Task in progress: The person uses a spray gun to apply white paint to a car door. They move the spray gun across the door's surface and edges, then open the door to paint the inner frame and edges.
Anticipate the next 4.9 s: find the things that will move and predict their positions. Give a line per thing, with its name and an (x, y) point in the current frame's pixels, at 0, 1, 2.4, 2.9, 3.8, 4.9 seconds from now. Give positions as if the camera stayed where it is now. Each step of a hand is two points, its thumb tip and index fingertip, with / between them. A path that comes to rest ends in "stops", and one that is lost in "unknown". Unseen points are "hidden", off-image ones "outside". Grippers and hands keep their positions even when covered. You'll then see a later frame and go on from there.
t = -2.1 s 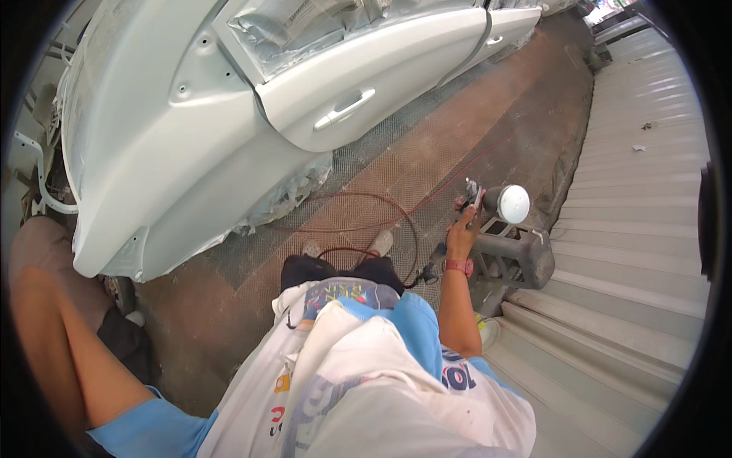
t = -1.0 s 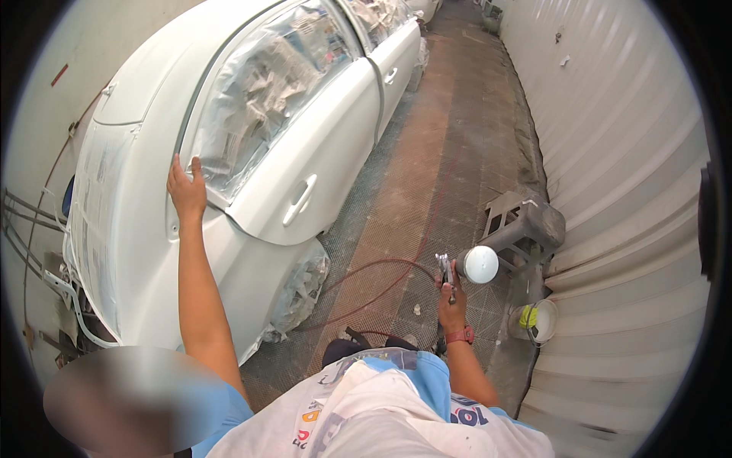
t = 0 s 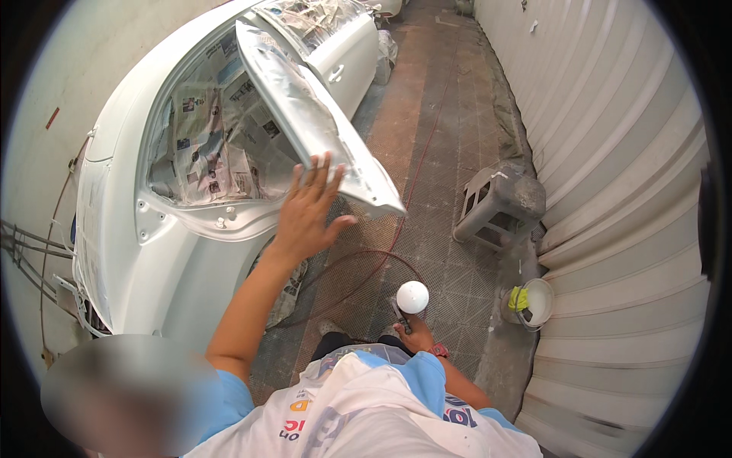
metal spray gun with white-lidded cup and air hose: (406, 307) hidden (195, 77) (235, 28) (245, 17) (215, 69)
white rear car door with newspaper-masked window: (326, 126) (381, 99) (333, 76) (331, 69) (328, 58) (332, 74)
left hand: (356, 219)/(339, 162) (485, 128)/(474, 78) (383, 51)/(386, 24) unknown
right hand: (394, 324)/(399, 311) (355, 260)/(356, 246) (195, 91)/(193, 95) (228, 38)/(233, 30) (234, 28)/(247, 23) (222, 69)/(213, 88)

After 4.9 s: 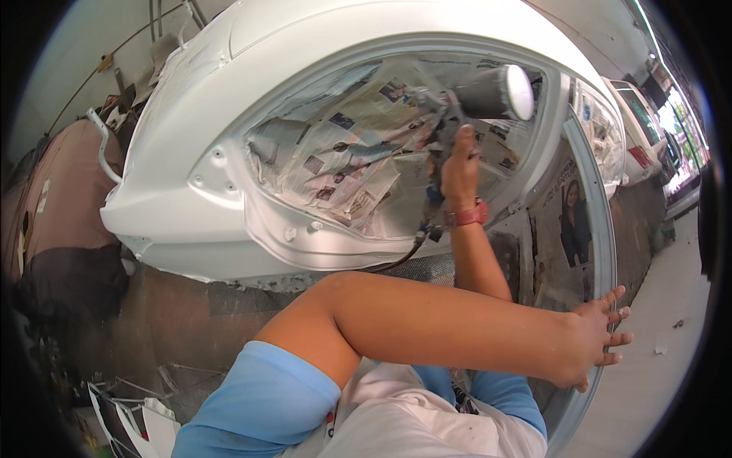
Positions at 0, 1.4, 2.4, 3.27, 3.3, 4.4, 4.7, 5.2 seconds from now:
metal spray gun with white-lidded cup and air hose: (463, 105) (502, 109) (511, 133) (507, 167) (505, 173) (477, 223) (456, 242) (470, 234)
white rear car door with newspaper-masked window: (538, 246) (546, 235) (548, 265) (538, 293) (538, 294) (513, 253) (523, 266) (528, 263)
left hand: (580, 391)/(614, 362) (578, 392)/(616, 362) (579, 394)/(616, 367) (579, 393)/(618, 368) (579, 394)/(618, 369) (551, 328)/(580, 284) (487, 303)/(501, 274) (494, 311)/(510, 296)
right hand: (469, 123)/(431, 124) (479, 124)/(493, 103) (495, 149)/(510, 149) (488, 180)/(504, 180) (485, 187)/(500, 188) (460, 231)/(468, 234) (441, 250)/(450, 249) (453, 235)/(464, 234)

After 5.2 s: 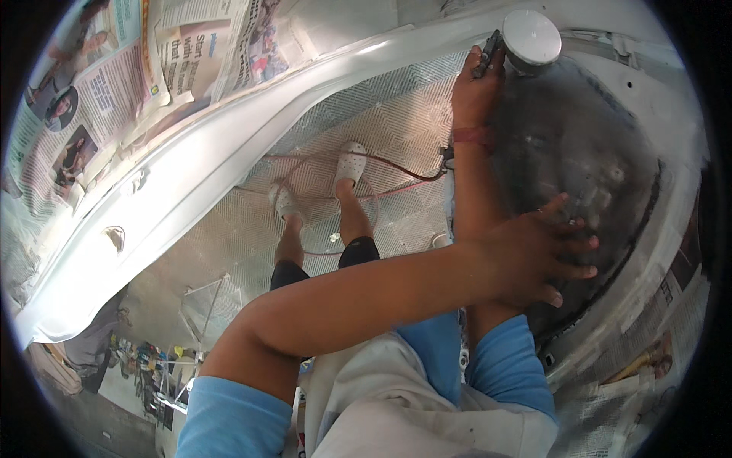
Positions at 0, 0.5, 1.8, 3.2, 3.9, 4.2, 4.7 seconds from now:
metal spray gun with white-lidded cup and air hose: (510, 50) (401, 89) (438, 94) (397, 98) (491, 45) (480, 48) (506, 108)
white rear car door with newspaper-masked window: (646, 229) (623, 210) hidden (606, 207) (641, 232) (645, 264) (632, 324)
right hand: (470, 47)/(494, 44) (392, 104)/(381, 109) (417, 103)/(427, 92) (381, 122)/(381, 111) (451, 39)/(488, 44) (437, 50)/(463, 44) (464, 150)/(487, 97)

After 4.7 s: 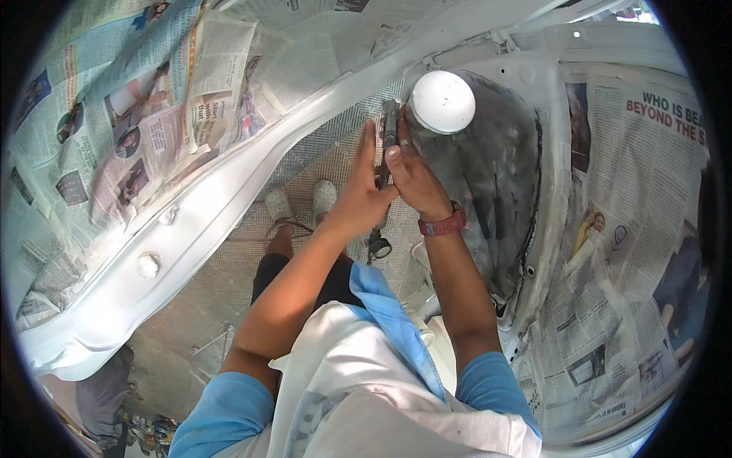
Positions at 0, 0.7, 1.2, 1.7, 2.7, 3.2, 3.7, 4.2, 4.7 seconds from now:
metal spray gun with white-lidded cup and air hose: (412, 117) (389, 41) (425, 35) (429, 36) (425, 37) outside (384, 52) (403, 47) (381, 67)
white rear car door with newspaper-masked window: (560, 218) (560, 213) (565, 199) (570, 198) (569, 194) (571, 195) (571, 183) (574, 171) (580, 171)
left hand: (395, 183)/(371, 122) (372, 59)/(376, 81) (413, 48)/(414, 77) (417, 47)/(418, 72) (407, 41)/(405, 68) outside/(467, 22) (375, 63)/(384, 78) (393, 57)/(396, 78) (375, 76)/(378, 93)
right hand: (386, 146)/(403, 114) (500, 212)/(533, 191) (510, 219)/(529, 208) (517, 224)/(534, 218) (520, 223)/(535, 219) (518, 224)/(533, 219) (522, 226)/(537, 224) (522, 231)/(534, 234) (523, 234)/(540, 241)

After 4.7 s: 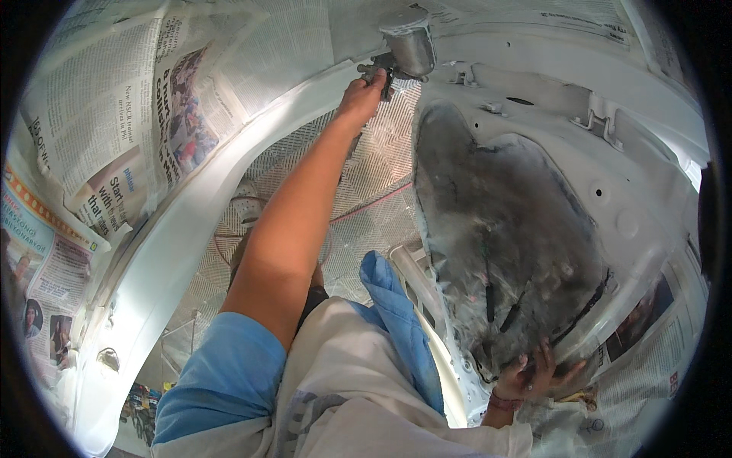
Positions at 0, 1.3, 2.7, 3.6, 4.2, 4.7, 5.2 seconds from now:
metal spray gun with white-lidded cup and air hose: (395, 60) (455, 76) (425, 82) hidden hidden hidden outside
white rear car door with newspaper-masked window: (606, 292) (577, 325) (575, 321) (568, 352) (557, 333) (517, 437) (517, 437)
left hand: (384, 71)/(384, 93) (421, 91)/(395, 121) (404, 97)/(380, 120) unknown
right hand: (525, 352)/(538, 348) (527, 329)/(540, 330) (519, 327)/(538, 330) (511, 336)/(528, 338) (484, 344)/(499, 340) (469, 457)/(526, 421) outside

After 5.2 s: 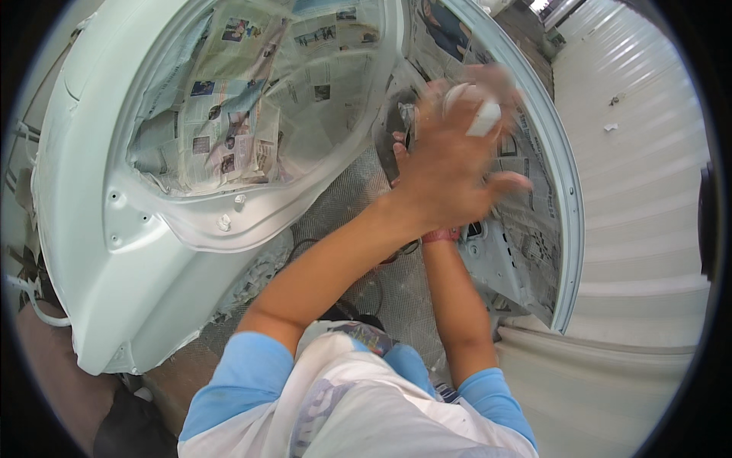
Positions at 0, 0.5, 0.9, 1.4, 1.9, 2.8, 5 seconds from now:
metal spray gun with white-lidded cup and air hose: (446, 114) (398, 53) (428, 20) (410, 59) (422, 46) (469, 69) (480, 278)
white rear car door with newspaper-masked window: (503, 212) (436, 115) (428, 118) (438, 107) (452, 105) (472, 136) (495, 212)
left hand: (513, 188)/(502, 102) (553, 200)/(570, 114) (568, 198)/(591, 137) (565, 184)/(596, 150) (565, 186)/(601, 154) (549, 312)/(614, 256) (437, 167)/(459, 151)
right hand: (396, 146)/(402, 134) (369, 73)/(393, 66) (395, 39)/(414, 37) (392, 74)/(411, 67) (399, 63)/(416, 57) (423, 66)/(442, 69) (460, 274)/(496, 269)

